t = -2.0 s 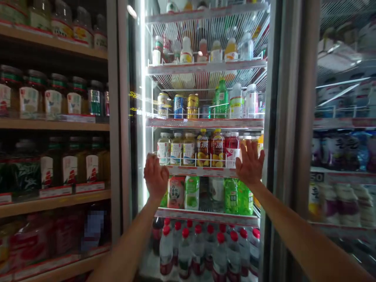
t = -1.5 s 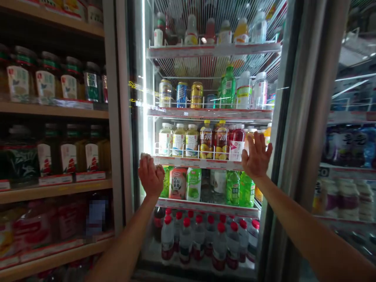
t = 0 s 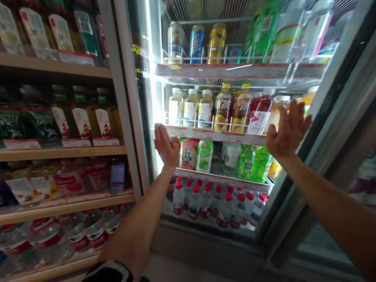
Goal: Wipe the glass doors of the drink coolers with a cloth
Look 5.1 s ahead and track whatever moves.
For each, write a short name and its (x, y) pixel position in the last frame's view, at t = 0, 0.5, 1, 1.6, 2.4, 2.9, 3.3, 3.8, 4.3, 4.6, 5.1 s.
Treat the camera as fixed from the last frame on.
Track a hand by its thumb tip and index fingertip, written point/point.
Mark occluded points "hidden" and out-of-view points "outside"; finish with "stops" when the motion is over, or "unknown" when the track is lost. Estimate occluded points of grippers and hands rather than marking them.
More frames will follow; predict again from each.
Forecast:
small beige patterned cloth: (160, 130) (175, 135) (185, 138) (206, 154) (160, 152) (159, 146) (209, 146) (198, 137) (198, 137) (208, 137) (199, 130)
left hand: (179, 139)/(168, 127) (186, 146)/(182, 133) (195, 153)/(195, 140) (206, 168)/(210, 159) (175, 160)/(164, 148) (175, 157)/(166, 145) (212, 161)/(215, 149) (205, 153)/(205, 139) (204, 152)/(204, 139) (211, 152)/(212, 138) (207, 146)/(206, 133)
right hand: (271, 125)/(283, 105) (269, 127)/(280, 106) (265, 136)/(276, 117) (253, 151)/(262, 135) stops

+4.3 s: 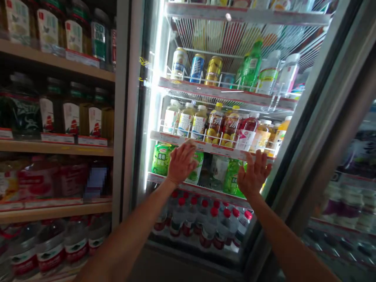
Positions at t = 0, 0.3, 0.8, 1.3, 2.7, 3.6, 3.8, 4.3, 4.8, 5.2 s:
small beige patterned cloth: (189, 146) (198, 147) (191, 140) (206, 138) (160, 133) (195, 149) (163, 137) (179, 140) (190, 137) (214, 151)
left hand: (193, 162)/(195, 149) (200, 162)/(202, 149) (197, 156)/(197, 143) (210, 154)/(209, 139) (172, 145)/(167, 132) (197, 165)/(201, 153) (175, 151)/(170, 137) (188, 156)/(186, 142) (197, 153)/(196, 139) (213, 166)/(218, 155)

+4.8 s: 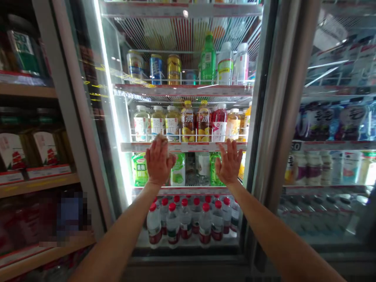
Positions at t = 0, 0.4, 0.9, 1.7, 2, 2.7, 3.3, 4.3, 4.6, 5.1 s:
small beige patterned cloth: (161, 143) (189, 150) (185, 147) (141, 129) (189, 142) (165, 137) (220, 145) (238, 155) (190, 162) (191, 160)
left hand: (172, 157)/(168, 143) (191, 165)/(193, 153) (190, 163)/(191, 151) (159, 143)/(150, 129) (194, 160)/(196, 143) (151, 152)/(140, 135) (148, 149)/(136, 135) (149, 150)/(137, 136) stops
right hand: (217, 158)/(219, 143) (217, 157)/(219, 143) (217, 158)/(219, 144) (217, 158)/(219, 144) (216, 158)/(219, 145) (164, 157)/(160, 143) (220, 160)/(221, 149) (223, 167)/(227, 156) (193, 177)/(186, 167) (195, 177)/(188, 166)

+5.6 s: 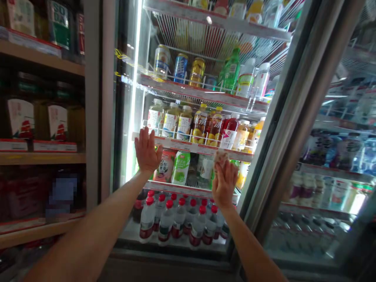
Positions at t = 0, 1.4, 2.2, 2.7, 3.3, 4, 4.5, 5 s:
small beige patterned cloth: (222, 160) (227, 143) (226, 123) (207, 124) (198, 135) (210, 139) (201, 160) (202, 163)
left hand: (162, 146)/(153, 131) (161, 147)/(153, 131) (162, 146)/(153, 130) (161, 146)/(153, 130) (161, 147)/(153, 131) (161, 147)/(153, 131) (166, 165)/(159, 150) (174, 179)/(171, 164)
right hand: (217, 176)/(218, 164) (222, 161)/(223, 148) (222, 142)/(222, 129) (207, 144)/(204, 130) (203, 152)/(196, 140) (211, 159)/(206, 146) (209, 174)/(201, 163) (209, 181)/(201, 170)

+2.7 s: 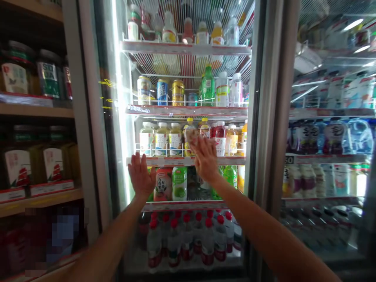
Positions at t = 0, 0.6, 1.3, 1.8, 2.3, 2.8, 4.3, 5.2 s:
small beige patterned cloth: (193, 138) (187, 149) (199, 151) (195, 173) (197, 176) (217, 166) (203, 162) (191, 165)
left hand: (155, 167)/(144, 154) (154, 168)/(144, 154) (154, 168)/(144, 154) (163, 184)/(153, 171) (172, 197)/(167, 182) (177, 200)/(168, 186) (173, 206)/(171, 190) (172, 196)/(170, 180)
right hand: (197, 156)/(191, 144) (195, 165)/(186, 155) (204, 170)/(196, 159) (205, 185)/(195, 176) (207, 192)/(197, 183) (222, 184)/(215, 173) (210, 184)/(202, 171) (202, 184)/(193, 173)

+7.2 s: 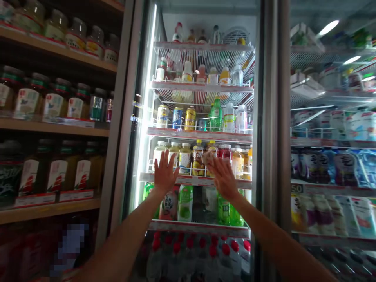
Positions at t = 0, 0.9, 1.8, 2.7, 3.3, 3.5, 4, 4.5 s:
small beige patterned cloth: (209, 159) (204, 157) (236, 145) (199, 148) (196, 143) (207, 148) (197, 148) (197, 148)
left hand: (178, 166)/(175, 153) (178, 167)/(174, 154) (178, 168)/(174, 154) (211, 161)/(207, 146) (202, 156)/(201, 143) (213, 160)/(212, 148) (198, 159)/(199, 145) (201, 160)/(201, 147)
right hand: (216, 173)/(208, 161) (210, 171)/(204, 159) (229, 159)/(229, 146) (210, 169)/(211, 153) (220, 162)/(220, 149) (228, 159)/(231, 146) stops

